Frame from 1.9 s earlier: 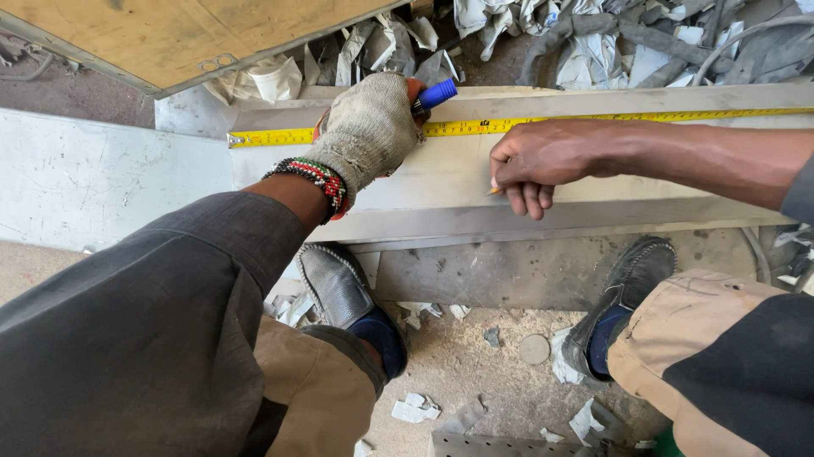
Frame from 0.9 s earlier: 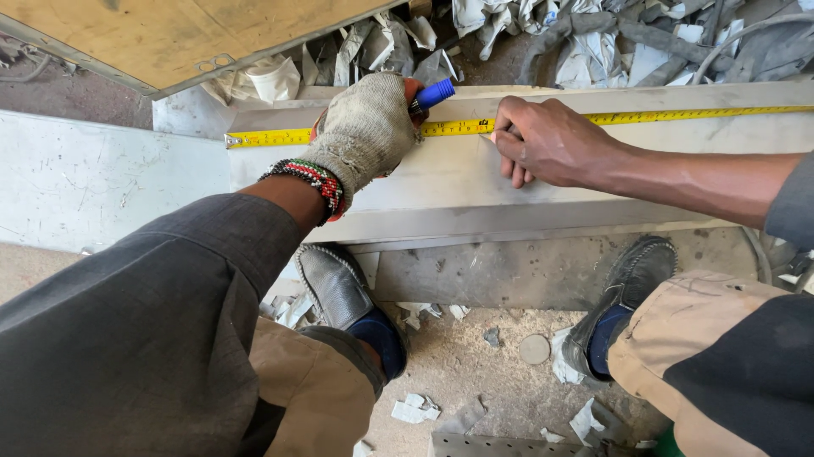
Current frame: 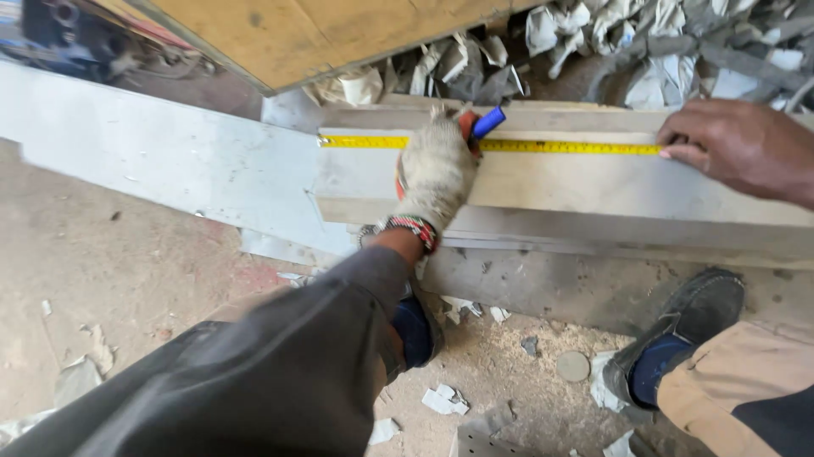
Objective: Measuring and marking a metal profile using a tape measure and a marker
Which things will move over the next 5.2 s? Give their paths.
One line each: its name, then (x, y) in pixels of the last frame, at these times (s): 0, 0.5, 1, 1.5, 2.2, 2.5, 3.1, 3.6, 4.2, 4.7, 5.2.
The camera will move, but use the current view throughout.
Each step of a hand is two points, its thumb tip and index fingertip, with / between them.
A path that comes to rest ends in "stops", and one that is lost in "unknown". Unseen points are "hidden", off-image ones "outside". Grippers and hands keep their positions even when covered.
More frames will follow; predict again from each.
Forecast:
yellow tape measure: (534, 147) (551, 183) (542, 181) (616, 191) (616, 188) (622, 189) (629, 190) (625, 192) (692, 189) (724, 191) (738, 192)
blue-capped marker: (486, 124) (483, 161) (486, 150) (495, 157) (495, 154) (495, 154) (498, 154) (518, 164) (688, 175) (744, 172) (755, 172)
short orange pencil: (645, 163) (687, 170) (561, 161) (556, 198) (556, 197) (554, 199) (558, 194) (693, 200) outside outside outside
long folded metal profile: (566, 184) (576, 178) (627, 170) (621, 179) stops
left hand: (470, 144)/(476, 128) (474, 178)/(482, 169) (482, 170)/(481, 156) (484, 175)/(487, 163) (485, 172)/(488, 160) (483, 174)/(490, 161) (486, 171)/(492, 162) (511, 191)/(505, 174) (653, 192)/(660, 187) (714, 189)/(718, 184) (739, 178)/(738, 169)
right hand: (672, 158)/(667, 148) (671, 188)/(665, 186) (559, 174)/(554, 158) (545, 198)/(541, 196) (544, 196)/(543, 195) (540, 201)/(540, 203) (543, 197)/(545, 200) (795, 128)/(781, 132) outside outside outside

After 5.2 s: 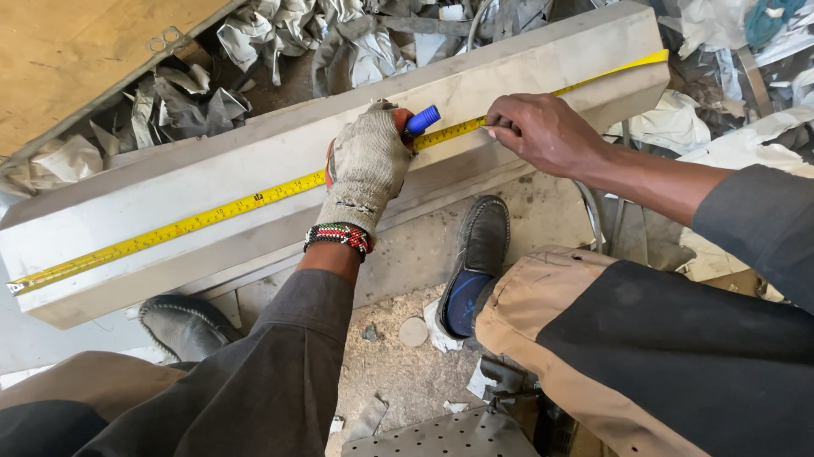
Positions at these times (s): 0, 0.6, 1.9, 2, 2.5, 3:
yellow tape measure: (420, 142) (422, 140) (424, 142) (424, 142) (429, 141) (440, 148)
short orange pencil: (496, 126) (492, 128) (491, 129) (491, 129) (549, 78) hidden
left hand: (410, 132)/(413, 124) (409, 137)/(416, 124) (410, 143)/(415, 140) (409, 145)/(414, 142) (411, 140)/(416, 139) (425, 154)/(421, 143)
right hand: (497, 131)/(492, 127) (494, 131)/(489, 130) (488, 130)/(489, 131) (488, 131)/(491, 133) (547, 70)/(547, 74) (677, 84)/(676, 56)

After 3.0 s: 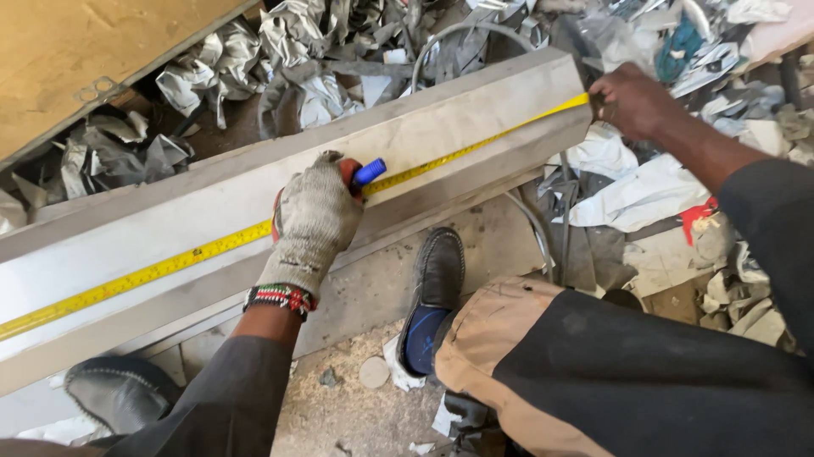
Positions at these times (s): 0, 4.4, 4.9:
yellow tape measure: (382, 185) (115, 110) (131, 76)
blue-capped marker: (368, 173) outside outside
left hand: (361, 195)/(357, 184) outside outside

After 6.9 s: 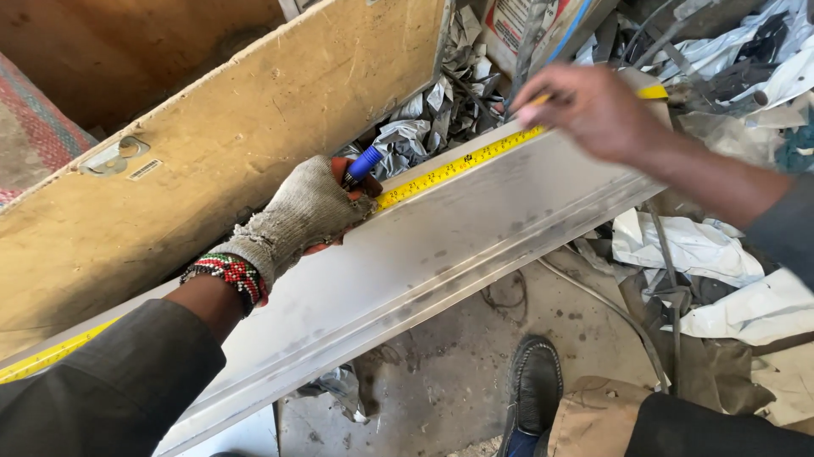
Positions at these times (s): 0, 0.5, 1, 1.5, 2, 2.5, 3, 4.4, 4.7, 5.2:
yellow tape measure: (394, 197) (391, 197) (386, 197) (387, 196) (389, 196) (387, 197) (384, 199) (204, 287) (189, 297) (194, 295)
blue-capped marker: (361, 165) (362, 165) (359, 166) (360, 165) (360, 165) (358, 166) (360, 167) (115, 283) (113, 288) (119, 286)
short orange pencil: (537, 102) (485, 154) (478, 158) (482, 152) (479, 157) (480, 150) (475, 148) (243, 279) stops
left hand: (368, 200)/(376, 195) (359, 202)/(378, 195) (356, 205)/(376, 197) (359, 207)/(373, 197) (363, 210)/(376, 199) (359, 206)/(374, 196) (359, 202)/(374, 196) (112, 321)/(134, 308) (107, 324)/(130, 307) (116, 318)/(136, 307)
right hand: (520, 114)/(517, 110) (478, 167)/(475, 159) (473, 168)/(473, 165) (475, 167)/(473, 160) (472, 169)/(467, 161) (477, 165)/(474, 158) (465, 160)/(463, 151) (241, 287)/(236, 280) stops

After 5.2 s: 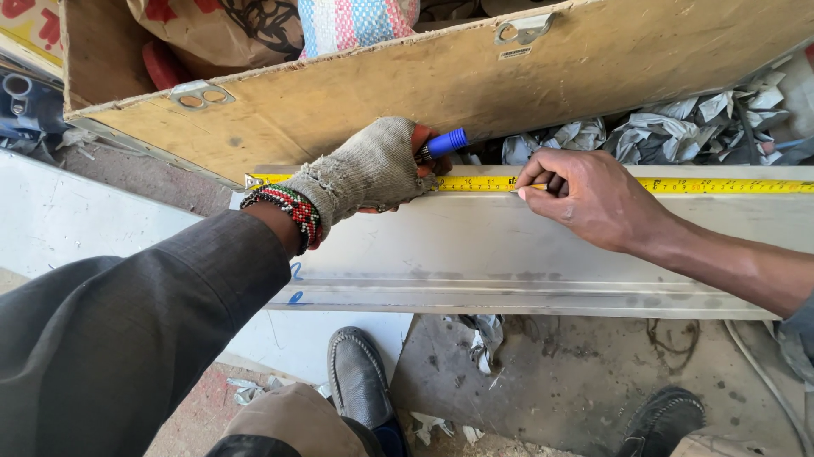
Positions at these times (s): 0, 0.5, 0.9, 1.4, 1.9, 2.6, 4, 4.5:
yellow tape measure: (499, 184) (503, 184) (505, 185) (509, 184) (522, 182) (527, 184) (534, 221) (534, 251)
blue-capped marker: (443, 145) (443, 144) (444, 144) (443, 144) (446, 147) (445, 155) (467, 226) (467, 255)
short orange pencil: (533, 188) (538, 183) (534, 187) (547, 175) (580, 145) (585, 165) (631, 216) (626, 242)
long folded metal profile: (541, 241) (541, 241) (541, 241) (541, 241) (541, 241) (541, 241) (525, 229) (529, 220)
left hand: (423, 172)/(442, 171) (427, 165)/(440, 165) (426, 173)/(440, 172) (426, 175)/(437, 174) (425, 174)/(441, 171) (427, 180)/(430, 166) (449, 220)/(459, 200) (441, 253)/(465, 231)
right hand: (530, 195)/(525, 188) (534, 193)/(527, 188) (530, 196)/(526, 191) (533, 182)/(532, 188) (567, 158)/(558, 159) (561, 182)/(564, 185) (610, 232)/(604, 217) (611, 261)/(602, 248)

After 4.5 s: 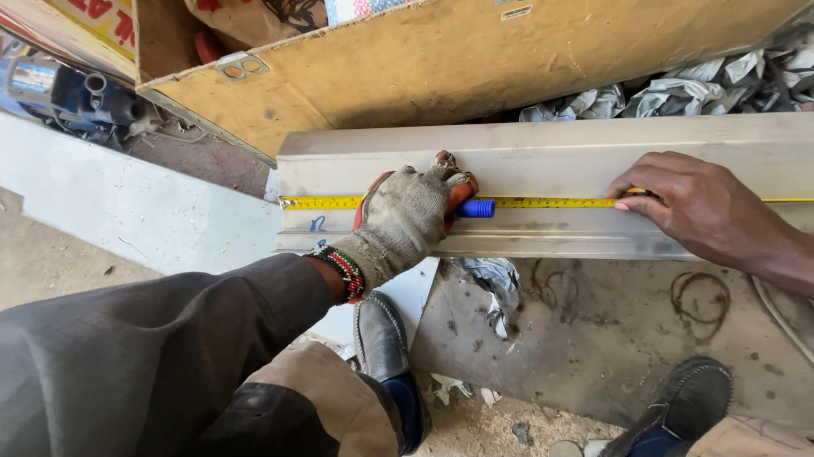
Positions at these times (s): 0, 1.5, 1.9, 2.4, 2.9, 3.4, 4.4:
yellow tape measure: (541, 203) (512, 200) (510, 202) (512, 202) (514, 202) (515, 202) (650, 197)
blue-capped marker: (474, 208) (481, 193) (481, 195) (482, 195) (483, 196) (486, 196) (574, 198)
short orange pencil: (635, 192) (525, 215) (524, 215) (524, 215) (524, 212) (527, 212) outside
left hand: (449, 206)/(473, 186) (471, 202)/(462, 184) (469, 205)/(459, 190) (470, 206)/(462, 183) (474, 203)/(465, 179) (475, 202)/(463, 183) (562, 202)/(579, 192)
right hand: (619, 211)/(610, 200) (527, 220)/(528, 209) (527, 218)/(531, 209) (526, 219)/(530, 210) (529, 217)/(529, 216) (530, 217)/(533, 214) outside

